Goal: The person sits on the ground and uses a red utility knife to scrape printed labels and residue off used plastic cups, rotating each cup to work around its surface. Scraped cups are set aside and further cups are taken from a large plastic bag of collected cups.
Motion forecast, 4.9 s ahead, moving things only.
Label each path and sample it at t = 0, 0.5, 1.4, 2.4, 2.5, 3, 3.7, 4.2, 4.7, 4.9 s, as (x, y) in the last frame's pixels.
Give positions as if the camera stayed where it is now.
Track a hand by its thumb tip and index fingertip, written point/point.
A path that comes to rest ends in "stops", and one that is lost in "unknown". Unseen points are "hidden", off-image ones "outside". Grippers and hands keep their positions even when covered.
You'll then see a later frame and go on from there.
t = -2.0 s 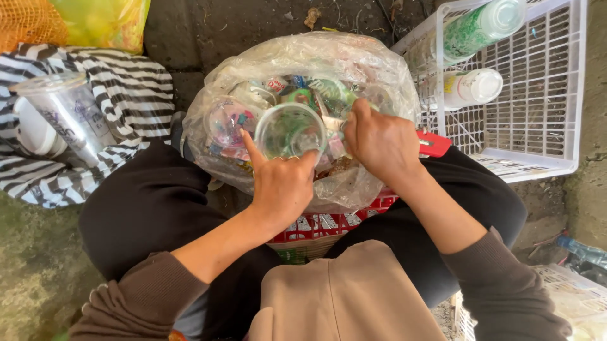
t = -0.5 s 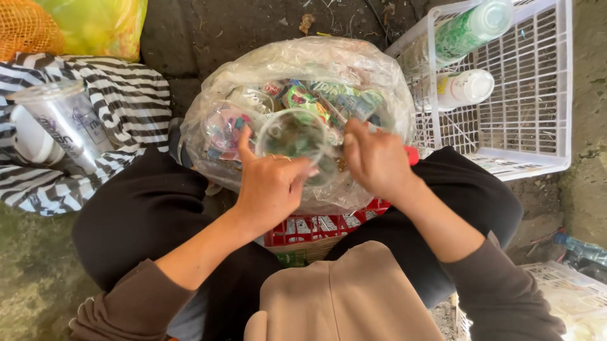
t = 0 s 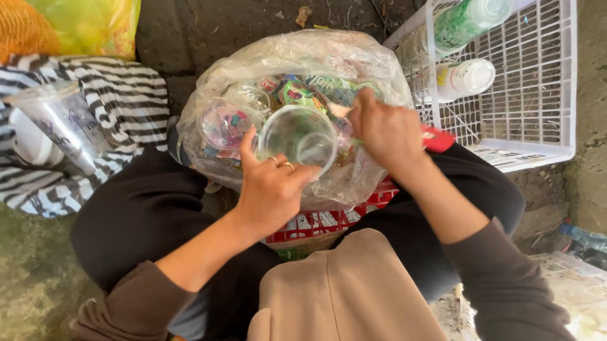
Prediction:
plain clear plastic cup: (299, 141) (293, 125) (301, 143) (273, 133) (278, 136) (278, 137) (291, 137) (298, 136) (289, 132) (291, 131)
red utility knife: (427, 137) (351, 134) (398, 147) (398, 150) (398, 151) (402, 148) (335, 134) (418, 139) (412, 136) (405, 140)
left hand: (305, 173)/(311, 173) (296, 162)/(308, 140) (306, 167)/(306, 162) (296, 163)/(296, 162) (298, 163)/(297, 166) (295, 169)/(297, 170) (299, 174)/(310, 156) (305, 169)/(318, 162) (295, 167)/(307, 160) (295, 169)/(309, 163)
right hand: (354, 113)/(362, 113) (322, 134)/(339, 147) (341, 130)/(344, 142) (335, 128)/(339, 142) (334, 132)/(341, 147) (332, 139)/(344, 151) (335, 119)/(345, 151) (343, 121)/(351, 136) (334, 127)/(351, 140) (337, 126)/(352, 139)

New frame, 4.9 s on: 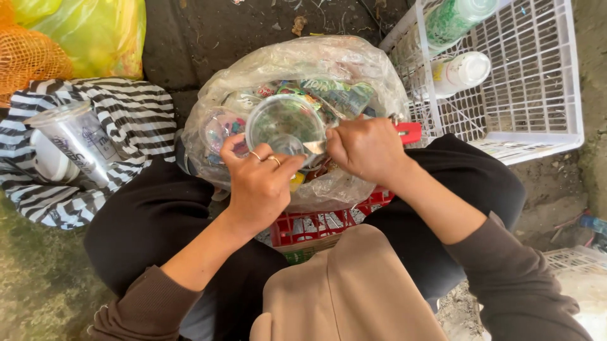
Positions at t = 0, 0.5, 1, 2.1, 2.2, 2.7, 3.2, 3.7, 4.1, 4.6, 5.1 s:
plain clear plastic cup: (285, 131) (291, 141) (272, 139) (293, 138) (289, 135) (272, 126) (284, 131) (294, 148) (280, 138) (272, 129) (275, 130)
red utility knife: (402, 134) (325, 140) (402, 128) (399, 139) (397, 137) (399, 142) (407, 131) (422, 110) (417, 123) (410, 149) (414, 140)
left hand: (292, 168)/(305, 161) (315, 165)/(306, 160) (293, 172)/(300, 160) (309, 164)/(302, 162) (304, 160)/(297, 159) (293, 157)/(298, 149) (297, 171)/(292, 170) (300, 182)/(289, 182) (292, 172)/(286, 174) (296, 158)/(287, 163) (296, 161)/(288, 164)
right hand: (332, 123)/(349, 135) (328, 123)/(335, 151) (328, 119)/(345, 136) (331, 115)/(341, 134) (334, 110)/(342, 131) (323, 135)/(338, 147) (334, 117)/(349, 135) (342, 106)/(358, 122) (334, 126)/(352, 137) (329, 132)/(340, 144) (331, 122)/(345, 137)

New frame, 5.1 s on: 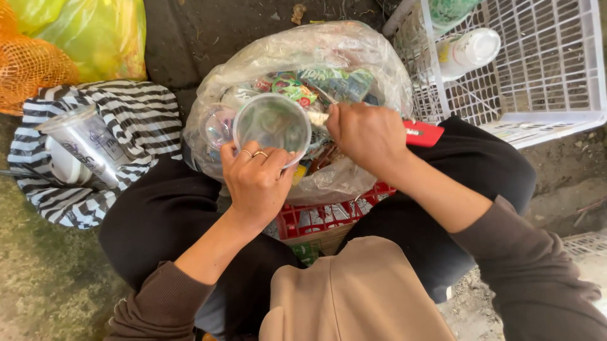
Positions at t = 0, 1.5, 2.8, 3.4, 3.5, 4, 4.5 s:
plain clear plastic cup: (272, 130) (287, 126) outside outside stops
red utility knife: (414, 133) (339, 105) hidden outside outside (332, 110) (403, 52)
clear cup with black lettering: (83, 145) (83, 145) (83, 145) (83, 109) (96, 90) (225, 99) (123, 97)
clear cup with purple logo: (86, 135) (86, 135) (86, 135) (88, 99) (107, 79) (248, 86) (319, 30)
left hand: (294, 160)/(286, 163) (301, 164)/(278, 99) outside (116, 132)/(55, 126) (130, 122)/(58, 98) (225, 132)/(198, 61) (150, 141)/(89, 88)
right hand: (328, 119)/(344, 133) (331, 123)/(344, 117) (472, 4)/outside outside outside (296, 118)/(294, 109) (371, 32)/(371, 45)

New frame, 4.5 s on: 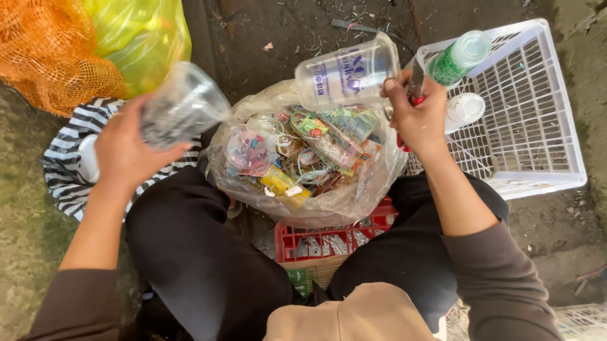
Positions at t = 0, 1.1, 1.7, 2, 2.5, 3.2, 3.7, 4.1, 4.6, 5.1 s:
red utility knife: (414, 99) (339, 123) (384, 168) (388, 161) (411, 165) (410, 164) (399, 165) (396, 164) (353, 155) (402, 150)
clear cup with black lettering: (182, 107) (110, 159) stops
clear cup with purple logo: (348, 76) (309, 144) (298, 124) (293, 130) (278, 149) (296, 157) (295, 142) (301, 146) (313, 144) (303, 145)
left hand: (189, 149)/(153, 98) (309, 143)/(308, 136) (311, 152)/(311, 145) (305, 155)/(307, 152) (292, 166)/(295, 161) (304, 166)/(304, 161) (308, 169)/(311, 162) (307, 174)/(313, 167) (329, 177)/(289, 120) (322, 166)/(286, 116)
right hand: (390, 82)/(389, 92) (344, 128)/(346, 110) (336, 137)/(338, 152) (335, 141)/(339, 150) (351, 134)/(361, 149) (353, 129)/(359, 144) (340, 143)/(349, 156) (343, 140)/(352, 156) (355, 127)/(347, 156) (348, 140)/(350, 151)

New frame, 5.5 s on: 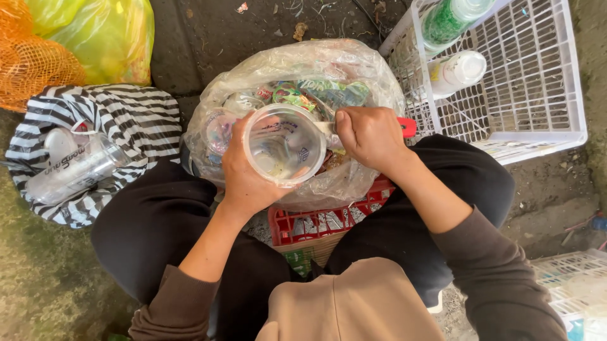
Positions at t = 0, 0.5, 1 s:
red utility knife: (403, 127) (404, 121) (331, 111)
clear cup with purple logo: (285, 145) (288, 151) (272, 133)
right hand: (336, 121)/(342, 136) (328, 129)/(340, 138) (340, 109)/(341, 130)

